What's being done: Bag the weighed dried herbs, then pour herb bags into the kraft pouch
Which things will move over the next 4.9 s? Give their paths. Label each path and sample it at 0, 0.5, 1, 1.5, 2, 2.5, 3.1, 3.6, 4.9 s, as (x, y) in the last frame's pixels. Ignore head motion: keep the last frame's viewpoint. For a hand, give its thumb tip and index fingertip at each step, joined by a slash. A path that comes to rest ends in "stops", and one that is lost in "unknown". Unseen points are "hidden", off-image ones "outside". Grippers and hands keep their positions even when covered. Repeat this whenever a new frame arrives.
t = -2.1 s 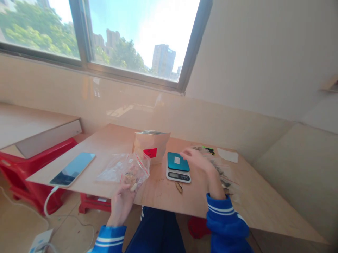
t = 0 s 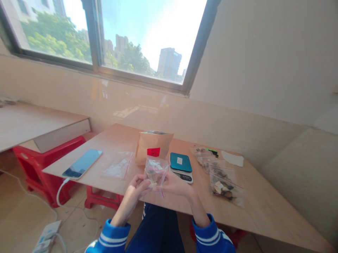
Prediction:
clear zip bag with a few herb slices: (156, 174) (162, 177) (161, 173) (149, 168) (141, 165) (141, 167) (143, 169) (147, 172) (116, 168)
small bunch of pale herb slices: (155, 177) (160, 175) (163, 172) (170, 167) (162, 129) hidden hidden hidden hidden
left hand: (149, 181)/(147, 180) (151, 179)/(154, 178) (151, 177)/(152, 174) (138, 177)/(140, 172) (129, 174)/(130, 170) (131, 173)/(130, 171) (133, 177)/(134, 171) (135, 177)/(136, 171) (100, 176)/(99, 168)
right hand: (155, 178)/(152, 171) (154, 182)/(153, 174) (160, 174)/(162, 169) (166, 167)/(168, 164) (157, 130)/(158, 127) (154, 132)/(153, 134) (152, 132)/(152, 135) (151, 134)/(152, 132) (208, 166)/(205, 165)

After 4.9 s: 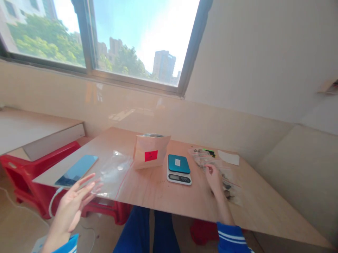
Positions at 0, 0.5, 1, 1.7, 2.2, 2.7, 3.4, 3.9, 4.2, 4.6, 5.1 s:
clear zip bag full of mixed herbs: (228, 190) (225, 189) (221, 193) (179, 196) (193, 195) (185, 192) (183, 202) (177, 197) (170, 193) (159, 183) (149, 178)
bunch of long brown herb slices: hidden hidden hidden hidden hidden hidden hidden (181, 195) (184, 188) (179, 143) (155, 134)
left hand: (97, 183)/(96, 175) (109, 175)/(105, 169) (159, 180)/(161, 179) (178, 193)/(178, 200) (168, 186)/(170, 200) (170, 188)/(177, 182) (174, 192)/(171, 193) (167, 185)/(171, 189) (162, 184)/(168, 187) (153, 183)/(156, 183) (144, 180)/(146, 179)
right hand: (206, 167)/(203, 166) (231, 185)/(230, 186) (221, 187)/(219, 190) (178, 195)/(178, 202) (212, 189)/(211, 192) (201, 188)/(204, 183) (179, 206)/(175, 199) (174, 202)/(176, 190) (177, 188)/(181, 184) (176, 143)/(180, 141) (154, 135)/(152, 135)

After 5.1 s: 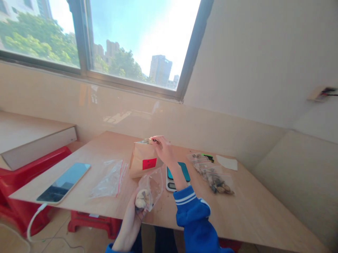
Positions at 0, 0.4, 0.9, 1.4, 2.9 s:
clear zip bag full of mixed herbs: (148, 191) (149, 192) (147, 192) hidden (155, 183)
right hand: (154, 142)/(150, 141) (153, 142)/(152, 141) (154, 143)/(149, 145) (154, 140)/(153, 144) (157, 191)/(156, 174)

